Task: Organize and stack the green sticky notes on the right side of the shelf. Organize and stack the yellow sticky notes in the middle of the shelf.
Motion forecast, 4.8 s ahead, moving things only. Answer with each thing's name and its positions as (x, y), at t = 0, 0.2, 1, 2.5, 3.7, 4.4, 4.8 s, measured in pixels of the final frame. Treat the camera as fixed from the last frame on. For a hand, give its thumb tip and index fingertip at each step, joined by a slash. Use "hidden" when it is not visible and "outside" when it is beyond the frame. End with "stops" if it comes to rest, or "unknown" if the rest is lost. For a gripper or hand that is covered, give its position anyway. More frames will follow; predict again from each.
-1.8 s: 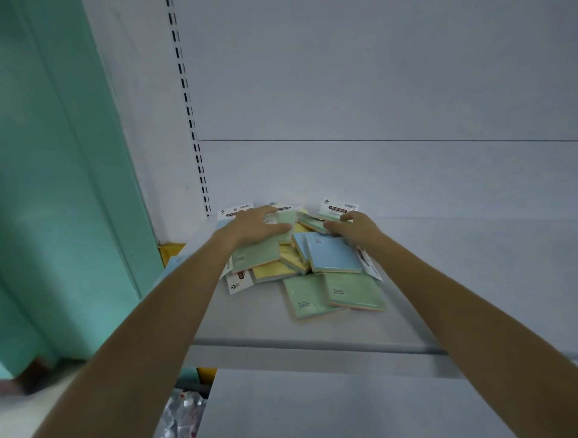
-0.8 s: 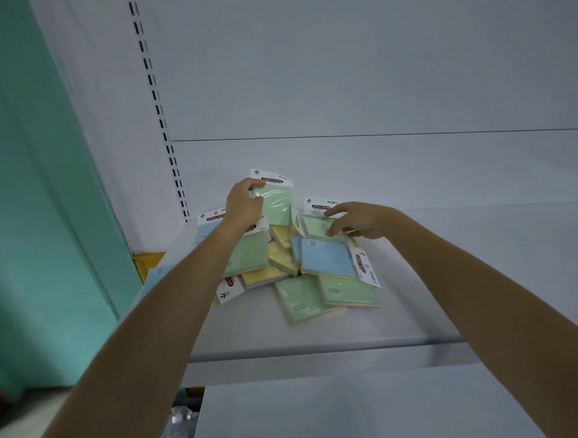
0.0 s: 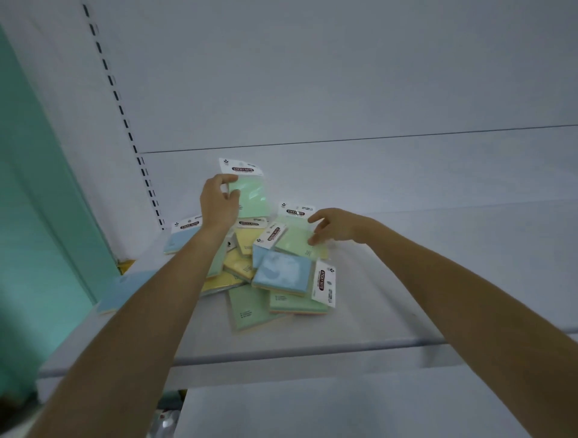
green sticky note pack: (247, 191) (254, 193) (471, 196) outside outside hidden hidden
green sticky note pack: (296, 240) (320, 243) outside outside outside hidden hidden
left hand: (234, 190)/(235, 177) (242, 192)/(241, 179) (459, 194)/(455, 180) outside outside (440, 245)/(409, 229) (279, 265)/(256, 248)
right hand: (307, 242)/(307, 224) (333, 241)/(330, 233) outside/(577, 202) outside outside (495, 252)/(464, 236) (345, 249)/(337, 232)

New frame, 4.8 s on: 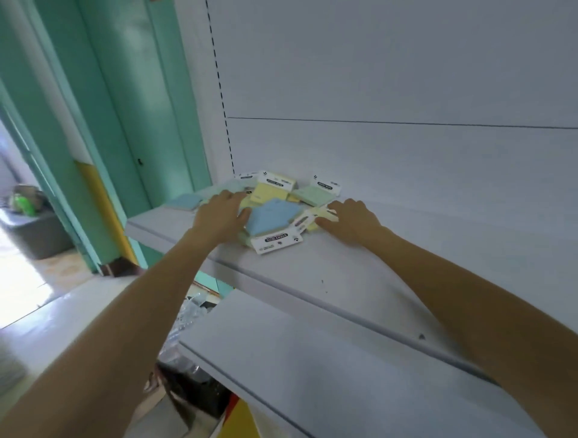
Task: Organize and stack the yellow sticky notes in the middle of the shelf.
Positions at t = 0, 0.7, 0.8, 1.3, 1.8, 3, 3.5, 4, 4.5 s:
yellow sticky note pack: (270, 190) (274, 190) (273, 191) (275, 176) (344, 183) outside outside outside hidden
yellow sticky note pack: (322, 217) (317, 214) (320, 213) (323, 208) (433, 236) outside outside outside outside
left hand: (248, 207)/(244, 192) (269, 197)/(271, 184) (270, 197)/(271, 184) (274, 181)/(278, 161) (338, 188)/(342, 166) outside outside outside outside
right hand: (317, 218)/(329, 207) (312, 226)/(324, 205) (321, 226)/(331, 208) (325, 221)/(330, 208) (443, 248)/(453, 226) outside outside outside outside

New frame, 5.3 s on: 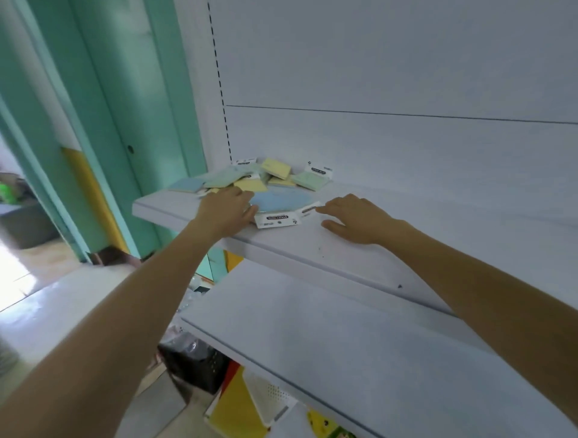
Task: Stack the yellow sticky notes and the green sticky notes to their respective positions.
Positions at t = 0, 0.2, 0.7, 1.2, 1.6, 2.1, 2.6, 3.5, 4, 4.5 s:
yellow sticky note pack: (276, 168) (276, 168) (276, 168) (277, 167) (281, 160) (374, 178) outside outside outside outside
green sticky note pack: (312, 178) (312, 178) (308, 175) (308, 171) (321, 173) (450, 207) outside outside outside outside
left hand: (254, 203)/(250, 192) (254, 191)/(254, 180) (256, 169)/(258, 161) (274, 166)/(275, 154) (279, 160)/(281, 147) (370, 181)/(376, 162) (564, 233)/(558, 203) outside outside outside
right hand: (323, 221)/(315, 206) (307, 201)/(303, 191) (303, 180)/(314, 174) (306, 183)/(313, 170) (318, 183)/(328, 169) (447, 223)/(460, 201) outside outside outside outside

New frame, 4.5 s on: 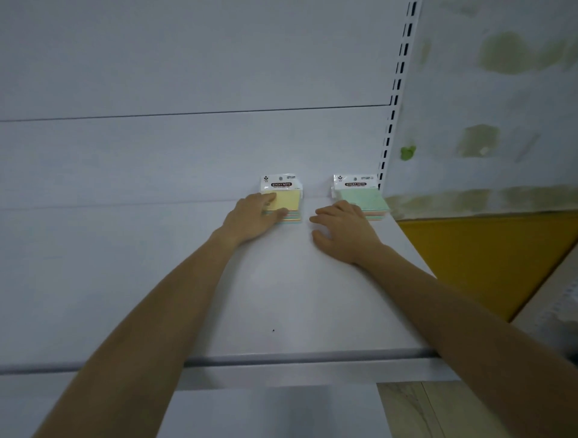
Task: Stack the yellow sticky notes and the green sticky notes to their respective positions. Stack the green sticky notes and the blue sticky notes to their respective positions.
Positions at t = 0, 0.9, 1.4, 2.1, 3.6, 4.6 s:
green sticky note pack: outside outside outside outside outside (123, 205)
blue sticky note pack: hidden hidden hidden outside outside (190, 215)
left hand: (287, 210)/(272, 196) outside outside outside outside (102, 202)/(110, 188)
right hand: (312, 229)/(310, 218) outside/(2, 271) outside outside outside (214, 213)/(213, 195)

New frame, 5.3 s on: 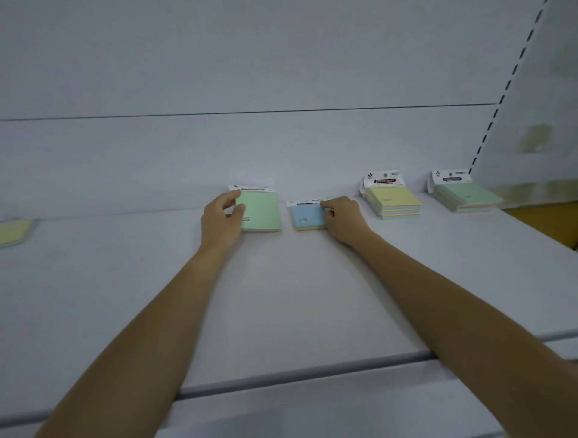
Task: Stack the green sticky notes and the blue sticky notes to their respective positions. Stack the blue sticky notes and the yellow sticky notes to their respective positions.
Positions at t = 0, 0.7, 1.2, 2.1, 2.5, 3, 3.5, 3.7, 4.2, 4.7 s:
green sticky note pack: (258, 210) (405, 179) (473, 184) (474, 188) stops
yellow sticky note pack: (13, 232) (13, 232) (13, 232) (13, 232) (13, 232) (13, 232) (13, 232) (7, 234) (88, 229) (98, 224)
left hand: (238, 205)/(238, 191) (390, 175)/(381, 159) (464, 192)/(447, 175) (480, 199)/(448, 189) (336, 213)/(305, 200) outside outside outside outside/(7, 258) outside
right hand: (329, 210)/(322, 213) (480, 232)/(474, 213) (499, 236)/(491, 225) (501, 236)/(494, 217) (370, 251)/(361, 222) (9, 326)/(22, 297) (2, 246)/outside (6, 244)/(8, 238) (66, 238)/(99, 218) (93, 219)/(95, 209)

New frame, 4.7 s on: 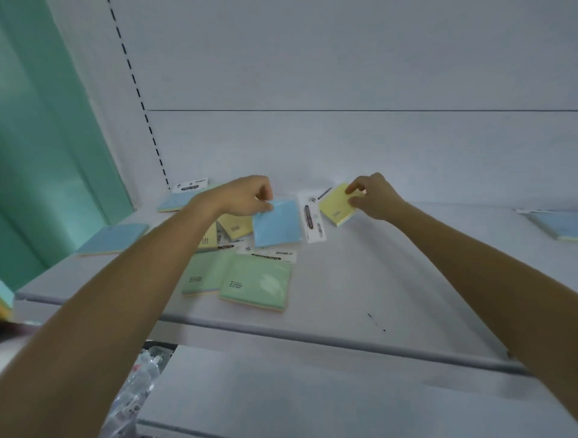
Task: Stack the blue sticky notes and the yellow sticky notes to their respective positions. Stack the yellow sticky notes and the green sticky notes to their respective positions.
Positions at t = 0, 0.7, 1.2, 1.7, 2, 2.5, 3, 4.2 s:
blue sticky note pack: (284, 223) (373, 200) (543, 203) (575, 218) (563, 221) (551, 219) stops
yellow sticky note pack: (338, 204) (480, 228) outside outside outside outside outside hidden
left hand: (272, 207)/(270, 203) (362, 199)/(368, 177) (537, 205)/(527, 186) (577, 213)/(557, 204) (560, 218)/(537, 225) outside outside (249, 285)/(240, 268)
right hand: (351, 200)/(346, 191) (517, 243)/(494, 221) outside outside outside outside outside (261, 285)/(265, 252)

